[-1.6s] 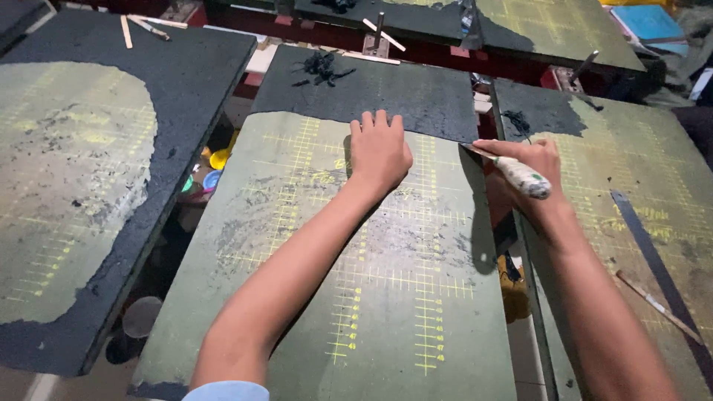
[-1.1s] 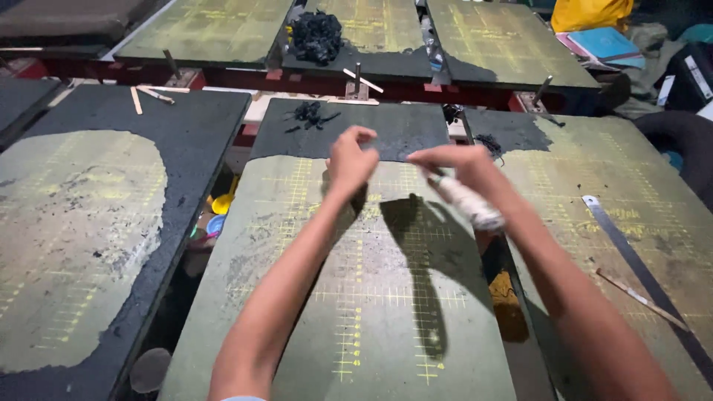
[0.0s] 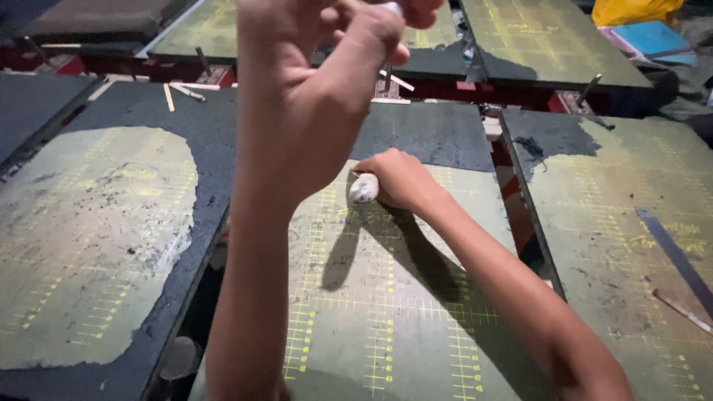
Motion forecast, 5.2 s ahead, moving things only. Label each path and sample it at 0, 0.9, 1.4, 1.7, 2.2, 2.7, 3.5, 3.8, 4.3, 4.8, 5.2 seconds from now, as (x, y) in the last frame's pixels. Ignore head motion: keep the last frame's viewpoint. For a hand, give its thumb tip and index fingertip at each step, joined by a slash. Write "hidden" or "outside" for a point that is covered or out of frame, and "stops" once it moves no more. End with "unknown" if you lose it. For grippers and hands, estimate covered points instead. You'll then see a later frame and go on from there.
metal scraper with paint-stained white handle: (363, 185) (366, 167) (369, 161) (367, 165) (352, 179) (344, 183) (345, 186) (345, 184) (380, 202) (375, 182) (375, 182)
left hand: (387, 5)/(419, 25) (365, 183)/(366, 153) (361, 148)/(361, 142) (360, 160)/(354, 160) (349, 208)/(348, 191) (346, 210)/(348, 187) (352, 206)/(349, 192) (344, 202)/(348, 182) (378, 228)/(381, 203) (384, 190)/(376, 197) (379, 196)/(376, 184)
right hand: (379, 186)/(359, 184) (362, 168)/(359, 164) (411, 147)/(398, 129) (411, 138)/(391, 129) (366, 147)/(359, 152) (346, 169)/(338, 169) (346, 169)/(339, 165) (347, 165)/(339, 165) (385, 162)/(379, 163) (388, 171)/(395, 183) (395, 175)/(394, 182)

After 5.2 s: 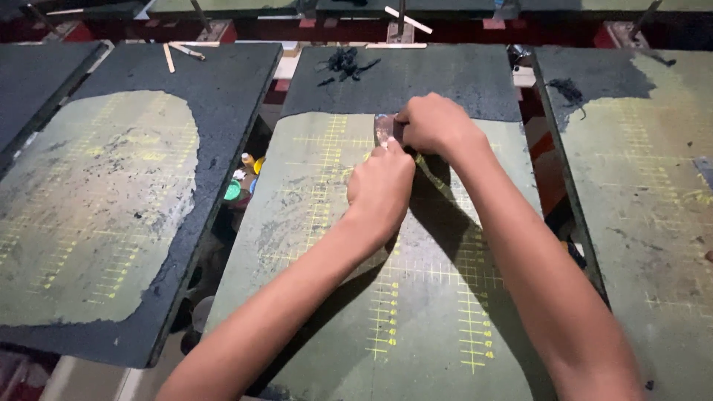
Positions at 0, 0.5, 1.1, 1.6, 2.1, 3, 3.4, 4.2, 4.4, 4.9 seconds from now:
metal scraper with paint-stained white handle: (387, 139) (387, 132) (411, 127) (423, 139) (427, 125) (452, 124) hidden hidden hidden hidden
left hand: (391, 156)/(387, 142) (390, 153)/(388, 145) (403, 166)/(403, 137) (442, 184)/(431, 154) (453, 172)/(441, 159) (463, 164)/(453, 154) (494, 111)/(474, 111) (515, 132)/(496, 135) (524, 111)/(502, 113) (527, 165)/(513, 147)
right hand: (408, 131)/(408, 139) (406, 130)/(402, 125) (444, 103)/(427, 104) (431, 129)/(431, 124) (438, 121)/(440, 133) (462, 130)/(466, 143) (483, 116)/(478, 127) (490, 121)/(501, 134) (495, 109)/(495, 123) (506, 131)/(508, 149)

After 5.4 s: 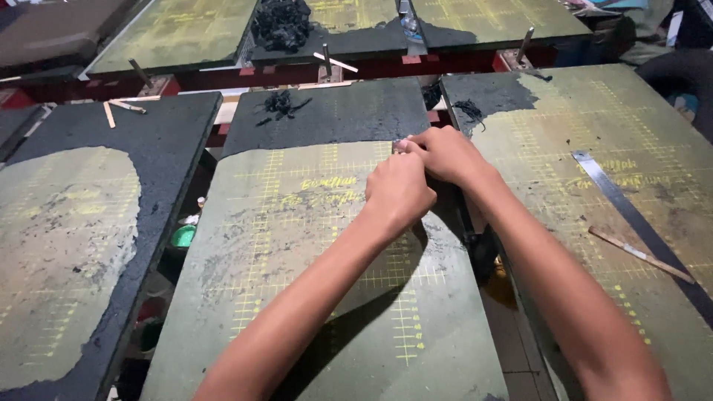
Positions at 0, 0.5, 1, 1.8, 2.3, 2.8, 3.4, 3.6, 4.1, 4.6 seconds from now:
metal scraper with paint-stained white handle: (401, 151) (404, 135) (402, 155) (388, 157) (388, 157) (388, 157) (410, 163) (417, 165) (430, 152) (313, 197)
left hand: (412, 190)/(411, 182) (406, 160)/(400, 161) (433, 189)/(423, 180) (415, 184)/(404, 170) (415, 148)/(393, 169) (421, 203)/(402, 190) (420, 175)/(420, 156) (428, 210)/(454, 168) (443, 151)/(440, 142) (351, 233)/(356, 205)
right hand: (403, 145)/(402, 147) (406, 115)/(408, 133) (408, 149)/(401, 147) (387, 137)/(388, 152) (408, 165)/(403, 165) (392, 151)/(389, 151) (415, 153)/(420, 151) (412, 165)/(408, 149) (423, 151)/(424, 141) (311, 192)/(312, 194)

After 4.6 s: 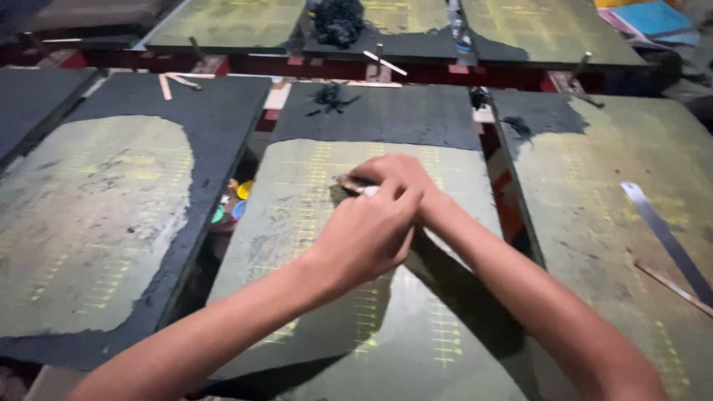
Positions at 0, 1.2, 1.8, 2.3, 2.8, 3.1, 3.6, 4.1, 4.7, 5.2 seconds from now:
metal scraper with paint-stained white handle: (365, 189) (264, 173) (272, 184) (268, 179) (286, 188) (261, 162) (281, 182) (275, 177) (309, 150) (367, 193)
left hand: (404, 229)/(413, 202) (277, 163)/(271, 162) (292, 175)/(289, 177) (280, 162)/(274, 163) (292, 173)/(285, 174) (274, 152)/(269, 152) (291, 166)/(282, 171) (294, 168)/(281, 173) (329, 150)/(320, 150) (392, 191)/(381, 191)
right hand: (359, 185)/(359, 186) (278, 159)/(283, 159) (281, 164)/(289, 166) (281, 157)/(289, 155) (290, 163)/(297, 166) (283, 153)/(290, 155) (285, 156)/(297, 160) (293, 167)/(301, 166) (335, 150)/(337, 150) (374, 168)/(375, 167)

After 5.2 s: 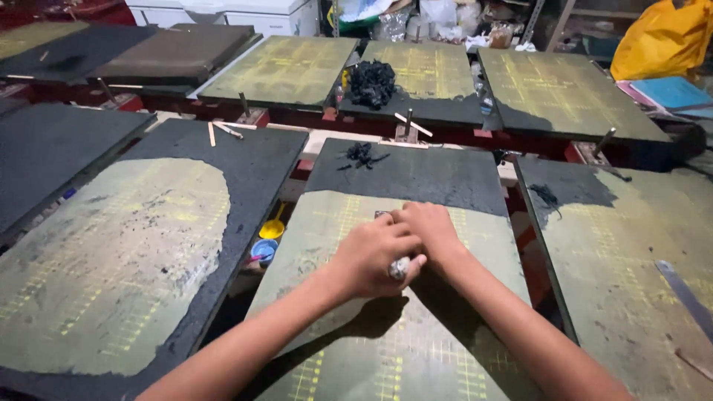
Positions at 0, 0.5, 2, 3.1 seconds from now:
metal scraper with paint-stained white handle: (396, 254) (414, 241) (451, 255) (452, 250)
left hand: (424, 259)/(413, 258) (435, 240)/(421, 242) (477, 262)/(474, 250) (476, 242)/(463, 241)
right hand: (402, 227)/(402, 226) (413, 219)/(413, 224) (453, 227)/(450, 213) (459, 226)/(452, 208)

